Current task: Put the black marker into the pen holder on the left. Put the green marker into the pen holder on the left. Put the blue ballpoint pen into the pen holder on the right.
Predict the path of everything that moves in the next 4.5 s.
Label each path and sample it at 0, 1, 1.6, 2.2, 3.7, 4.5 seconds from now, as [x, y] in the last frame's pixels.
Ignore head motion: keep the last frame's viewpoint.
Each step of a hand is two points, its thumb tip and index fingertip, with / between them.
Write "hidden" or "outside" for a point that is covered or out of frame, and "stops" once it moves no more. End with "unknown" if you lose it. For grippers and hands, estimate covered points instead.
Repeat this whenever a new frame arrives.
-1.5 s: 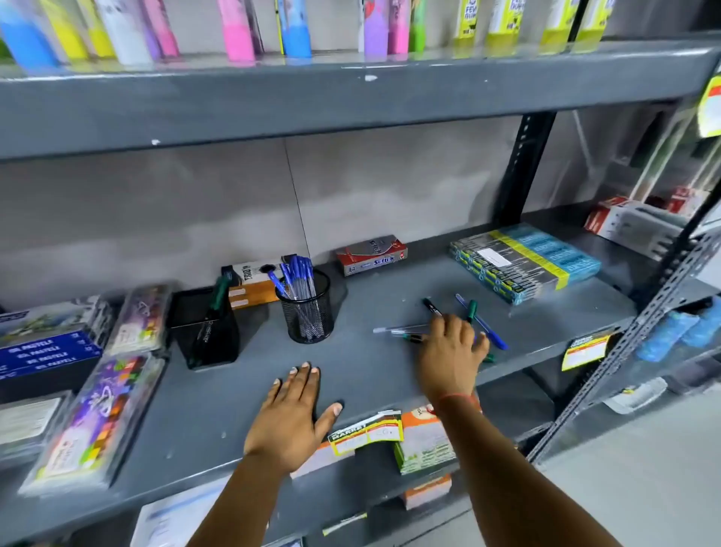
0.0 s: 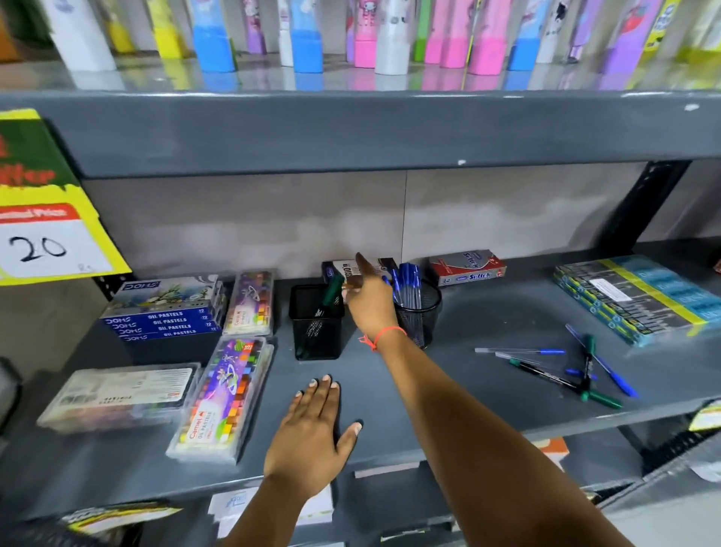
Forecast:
green-capped marker: [563, 382] [564, 389] [444, 386] [451, 298] hidden hidden
green-capped marker: [587, 367] [587, 367] [587, 367] [587, 367] [559, 338] [354, 268]
left hand: [356, 417]/[334, 420] [360, 431]/[335, 372] [361, 434]/[334, 371] [344, 426]/[310, 365] [338, 418]/[311, 371] [337, 418]/[311, 367]
right hand: [355, 292]/[358, 255] [509, 371]/[504, 355] [453, 364]/[477, 364] [431, 301]/[471, 258] [550, 357]/[550, 346] [333, 283]/[336, 285]

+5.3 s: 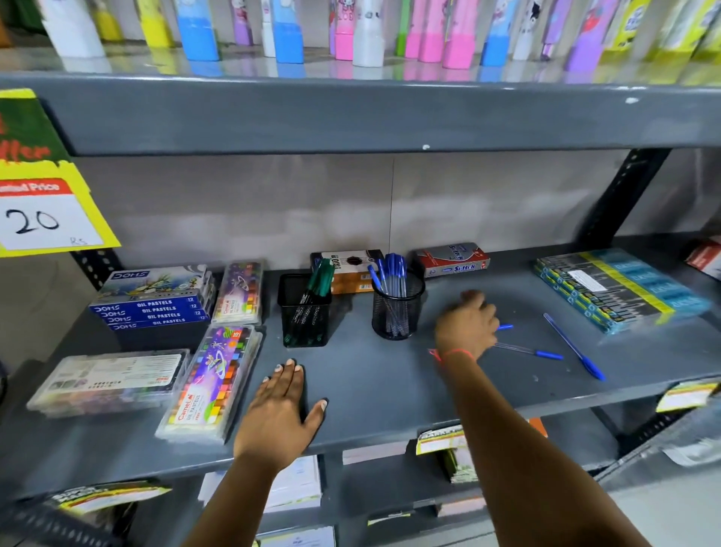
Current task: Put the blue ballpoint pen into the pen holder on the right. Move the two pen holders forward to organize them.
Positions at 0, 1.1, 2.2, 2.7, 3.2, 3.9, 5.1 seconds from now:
blue ballpoint pen: [496, 328] [464, 301] hidden hidden hidden hidden hidden
blue ballpoint pen: [525, 350] [525, 350] [482, 299] hidden hidden hidden hidden
blue ballpoint pen: [575, 347] [575, 347] [575, 347] [575, 347] [564, 340] [445, 245] hidden
left hand: [322, 400]/[298, 355] [325, 399]/[298, 353] [325, 399]/[298, 353] [323, 400]/[297, 353] [326, 400]/[300, 355] [327, 398]/[298, 354] [334, 323]/[276, 313]
right hand: [461, 308]/[468, 300] [467, 302]/[481, 276] [486, 308]/[486, 298] [447, 270]/[454, 255] [571, 360]/[581, 356] [455, 225]/[462, 211] [372, 322]/[428, 285]

